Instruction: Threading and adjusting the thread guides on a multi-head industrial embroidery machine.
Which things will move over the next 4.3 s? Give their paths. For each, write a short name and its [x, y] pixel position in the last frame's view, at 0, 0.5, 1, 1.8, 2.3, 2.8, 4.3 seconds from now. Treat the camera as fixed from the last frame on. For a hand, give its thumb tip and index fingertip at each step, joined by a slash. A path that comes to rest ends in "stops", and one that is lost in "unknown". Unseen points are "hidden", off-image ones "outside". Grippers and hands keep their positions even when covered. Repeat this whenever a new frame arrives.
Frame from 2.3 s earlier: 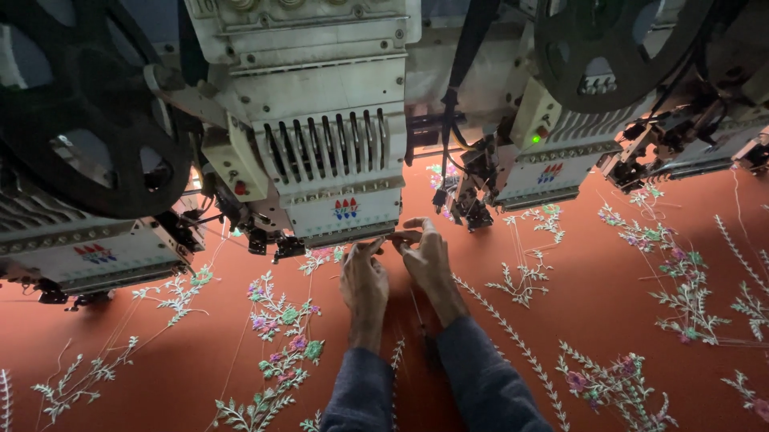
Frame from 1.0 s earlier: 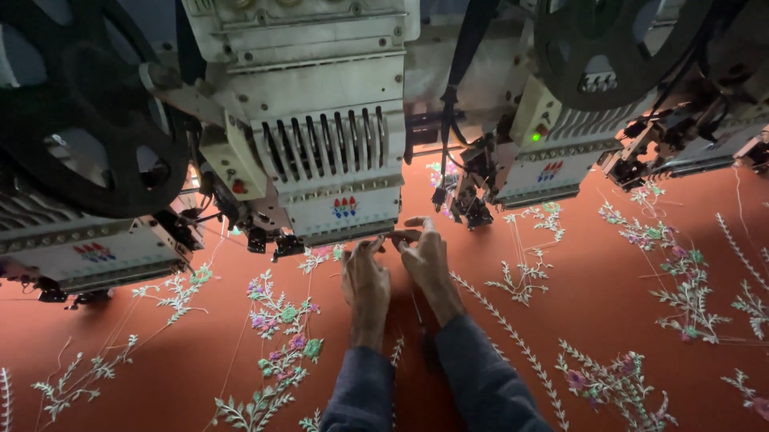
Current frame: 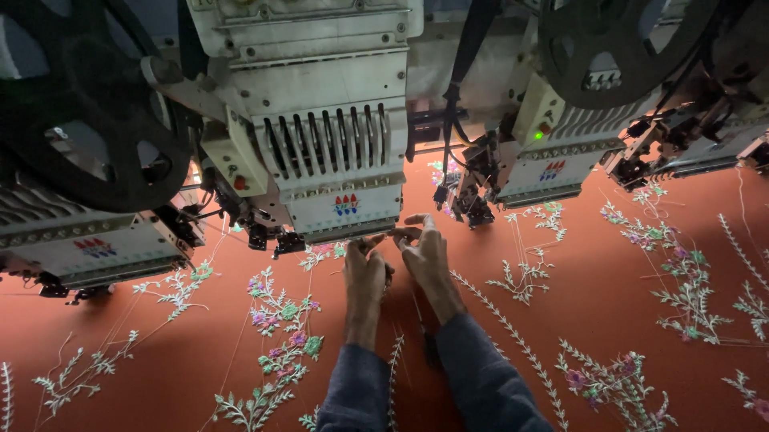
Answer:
dark-handled screwdriver: [422, 326] [422, 326] [412, 261] [411, 257] stops
right hand: [397, 238]/[403, 224] [410, 322]/[439, 316] [405, 265]/[412, 257] [404, 260]/[408, 251] [417, 246]/[406, 248] [407, 253]/[413, 256] [407, 255]/[412, 253]

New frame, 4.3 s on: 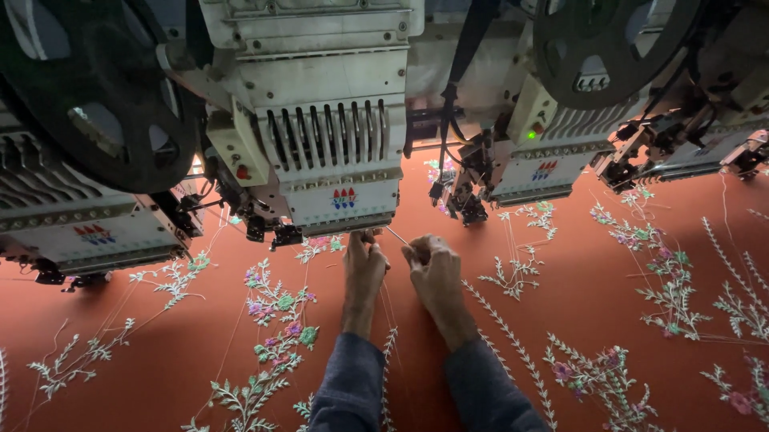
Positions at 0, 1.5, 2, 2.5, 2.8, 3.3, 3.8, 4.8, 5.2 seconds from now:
dark-handled screwdriver: [411, 247] [402, 244] hidden hidden hidden hidden hidden [448, 397] [463, 421]
left hand: [372, 247]/[377, 232] [373, 246]/[371, 235] [367, 242]/[371, 234] [370, 248]/[372, 239] [374, 251]/[375, 237] [380, 258]/[383, 249] [395, 308]/[397, 279] outside outside
right hand: [404, 249]/[409, 248] [404, 244]/[394, 237] [403, 250]/[392, 233] [409, 247]/[392, 235] [406, 240]/[395, 232] [414, 284]/[411, 245] [409, 322]/[411, 285] outside/[428, 389] outside/[461, 404]

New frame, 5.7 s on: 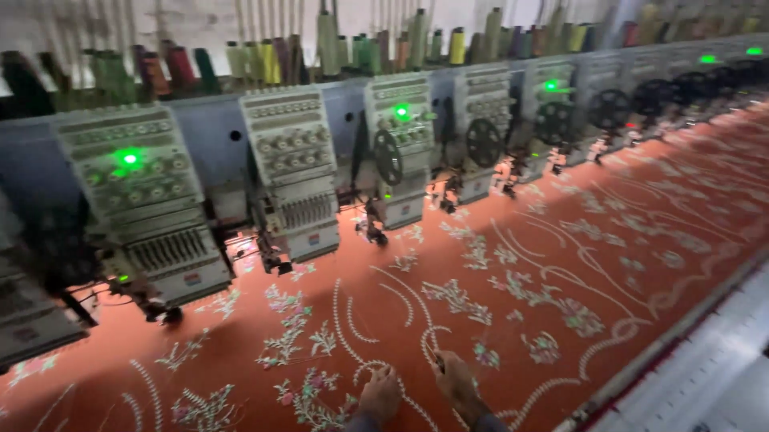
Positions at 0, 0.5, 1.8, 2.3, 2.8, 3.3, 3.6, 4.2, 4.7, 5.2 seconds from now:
dark-handled screwdriver: [437, 359] [539, 403] outside outside outside outside outside hidden hidden hidden
left hand: [397, 388]/[395, 370] [488, 407]/[493, 392] outside outside outside outside outside unknown
right hand: [433, 363]/[435, 350] [533, 409]/[535, 406] outside outside outside outside outside unknown

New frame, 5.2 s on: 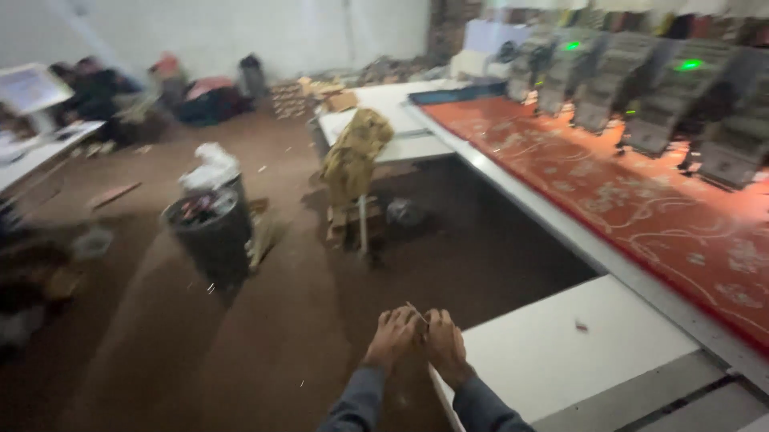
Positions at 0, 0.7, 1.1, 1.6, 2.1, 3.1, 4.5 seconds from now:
dark-handled screwdriver: [424, 319] [536, 341] [606, 409] outside outside outside outside
left hand: [415, 331]/[420, 315] [508, 340]/[526, 327] [570, 388]/[595, 383] [591, 427]/[631, 431] outside outside outside
right hand: [422, 324]/[424, 322] [534, 337]/[535, 343] [609, 413]/[607, 414] outside outside outside outside

